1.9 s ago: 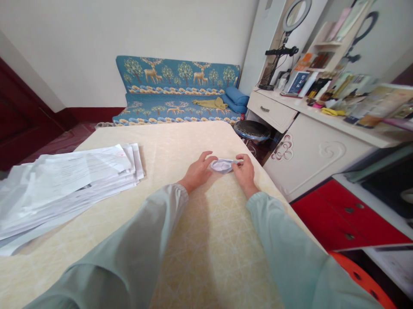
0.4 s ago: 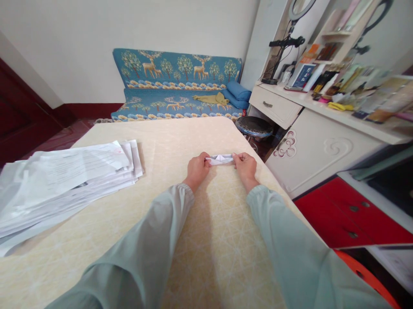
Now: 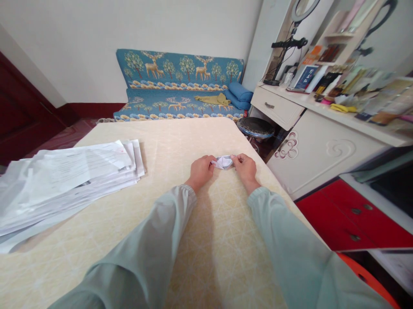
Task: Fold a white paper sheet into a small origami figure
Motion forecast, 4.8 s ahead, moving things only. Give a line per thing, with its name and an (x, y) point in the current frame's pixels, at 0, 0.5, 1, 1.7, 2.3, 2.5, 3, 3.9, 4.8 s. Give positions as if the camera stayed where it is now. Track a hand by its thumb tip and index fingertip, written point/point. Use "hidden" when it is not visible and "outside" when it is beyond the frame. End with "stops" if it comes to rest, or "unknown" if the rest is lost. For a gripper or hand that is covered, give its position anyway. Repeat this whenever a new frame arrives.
white printed paper sheet: (83, 167) (83, 167) (83, 167) (68, 170) (88, 164) (83, 162) (86, 163) (142, 259) (156, 304)
left hand: (213, 165)/(216, 162) (211, 165)/(214, 151) (204, 169)/(204, 155) (82, 202)/(96, 186) (69, 186)/(77, 188) (59, 183)/(66, 185) (60, 187)/(69, 189) (165, 276)/(170, 283) outside
right hand: (232, 155)/(234, 162) (236, 153)/(238, 155) (247, 154)/(248, 154) (190, 234)/(192, 224) (193, 239)/(185, 239) (194, 239)/(185, 239) (193, 240)/(184, 241) (181, 264)/(160, 262) outside

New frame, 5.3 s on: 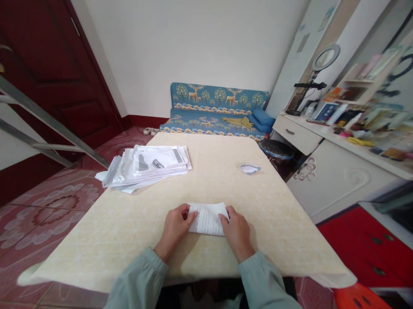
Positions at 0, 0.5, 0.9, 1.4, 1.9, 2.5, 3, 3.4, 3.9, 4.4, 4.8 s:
white printed paper sheet: (208, 219) (209, 228) stops
left hand: (196, 212)/(193, 215) (196, 215)/(192, 219) (193, 214)/(191, 221) (190, 214)/(190, 218) (189, 213)/(190, 216) (190, 213)/(190, 216) (189, 213)/(189, 217) (188, 213)/(189, 217) (189, 213)/(189, 213) (200, 216)/(201, 215) (205, 228)/(203, 216)
right hand: (223, 214)/(225, 214) (224, 223)/(226, 222) (229, 219)/(230, 222) (230, 219)/(230, 224) (230, 217)/(230, 223) (230, 217)/(231, 223) (230, 216)/(231, 222) stops

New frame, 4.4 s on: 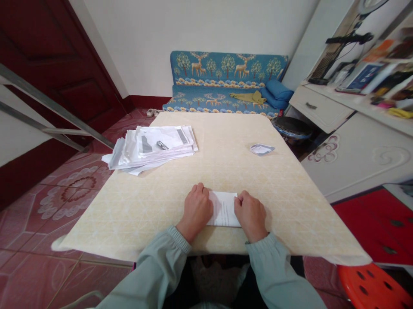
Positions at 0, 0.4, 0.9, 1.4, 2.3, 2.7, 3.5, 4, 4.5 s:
left hand: (207, 198)/(208, 197) (213, 209)/(211, 198) (219, 220)/(214, 198) (213, 215)/(213, 194) (207, 216)/(210, 198) (229, 220)/(228, 198) (204, 220)/(207, 200) (204, 219)/(208, 200) (212, 205)/(208, 192)
right hand: (239, 199)/(240, 201) (239, 198)/(240, 202) (242, 197)/(242, 203) (188, 218)/(206, 189) (226, 219)/(225, 199) (238, 219)/(235, 199) (191, 226)/(203, 194) (228, 214)/(233, 194) (250, 213)/(252, 197)

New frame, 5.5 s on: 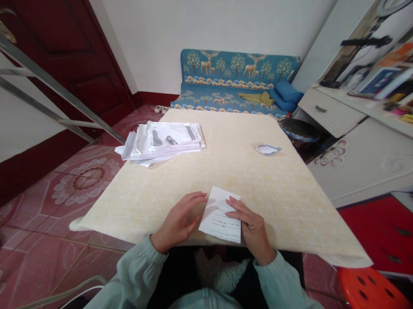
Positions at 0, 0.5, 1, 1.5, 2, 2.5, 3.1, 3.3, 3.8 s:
white printed paper sheet: (221, 215) (221, 225) (223, 210) stops
left hand: (200, 216)/(209, 201) (204, 235)/(220, 224) (213, 211)/(208, 217) (210, 202)/(208, 208) (209, 201)/(209, 204) (208, 201)/(208, 205) stops
right hand: (236, 214)/(226, 217) (240, 236)/(227, 227) (235, 215)/(235, 218) (235, 207)/(236, 211) (238, 206)/(239, 207) (236, 205)/(238, 206) (237, 205)/(237, 206) stops

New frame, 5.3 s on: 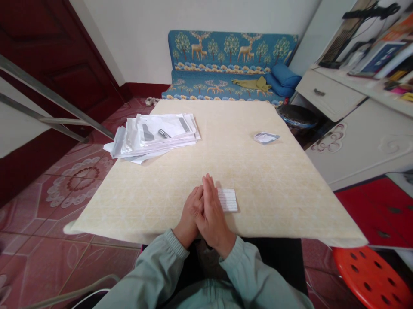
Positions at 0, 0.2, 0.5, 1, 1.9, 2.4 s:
right hand: (194, 204)/(205, 177) (191, 207)/(207, 179) (193, 211)/(210, 182) (227, 211)/(225, 190) (200, 221)/(212, 191) (226, 221)/(235, 194)

